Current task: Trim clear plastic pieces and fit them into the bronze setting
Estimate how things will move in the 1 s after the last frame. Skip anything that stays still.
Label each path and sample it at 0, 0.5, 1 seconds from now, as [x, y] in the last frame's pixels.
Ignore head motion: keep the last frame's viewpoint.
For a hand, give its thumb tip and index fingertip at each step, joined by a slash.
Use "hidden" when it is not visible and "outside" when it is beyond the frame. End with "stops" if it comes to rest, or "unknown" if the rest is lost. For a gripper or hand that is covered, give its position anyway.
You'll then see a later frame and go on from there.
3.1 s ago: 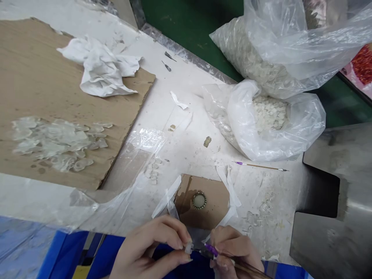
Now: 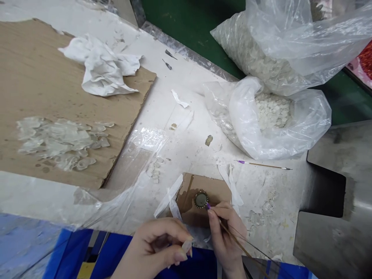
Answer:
small clear plastic piece: [187, 246] [191, 252] [188, 238]
wooden needle tool with purple tip and white tape: [224, 226] [229, 259] [251, 237]
left hand: [189, 249]/[188, 244] [194, 256]/[192, 251] [193, 240]/[186, 236]
right hand: [211, 209]/[207, 216] [234, 255]/[216, 257] [234, 220]/[224, 233]

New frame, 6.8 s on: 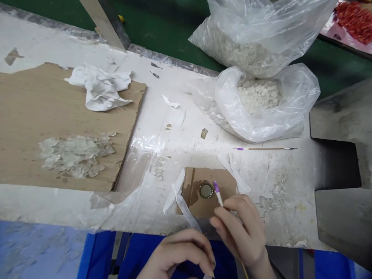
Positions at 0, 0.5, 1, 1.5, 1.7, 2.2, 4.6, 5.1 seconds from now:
small clear plastic piece: [190, 250] [190, 240] [186, 233] [187, 240] [186, 240] [189, 241] [190, 252] [191, 251]
wooden needle tool with purple tip and white tape: [224, 211] [221, 213] [231, 252] [222, 251] [221, 250] [221, 248] hidden hidden
right hand: [217, 215]/[209, 216] [223, 214]/[215, 224] [256, 261]/[237, 271] [241, 268]/[224, 269] [236, 262]/[222, 266] [237, 257]/[224, 266] unknown

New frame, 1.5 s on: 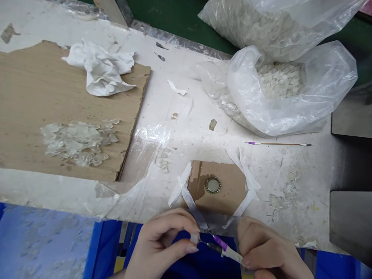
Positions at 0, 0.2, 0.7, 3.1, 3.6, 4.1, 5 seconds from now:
small clear plastic piece: [195, 239] [194, 239] [197, 239] [199, 254] [200, 253] [194, 243] [191, 238]
wooden needle tool with purple tip and white tape: [236, 257] [234, 254] [234, 252] hidden hidden hidden [226, 253]
left hand: [199, 245]/[198, 240] [200, 243]/[198, 237] [201, 244]/[201, 237] [197, 265]/[196, 248] [199, 265]/[197, 247] [193, 245]/[195, 242] [189, 236]/[193, 241]
right hand: outside/[239, 278] [255, 273]/[237, 274] [255, 268]/[238, 273] unknown

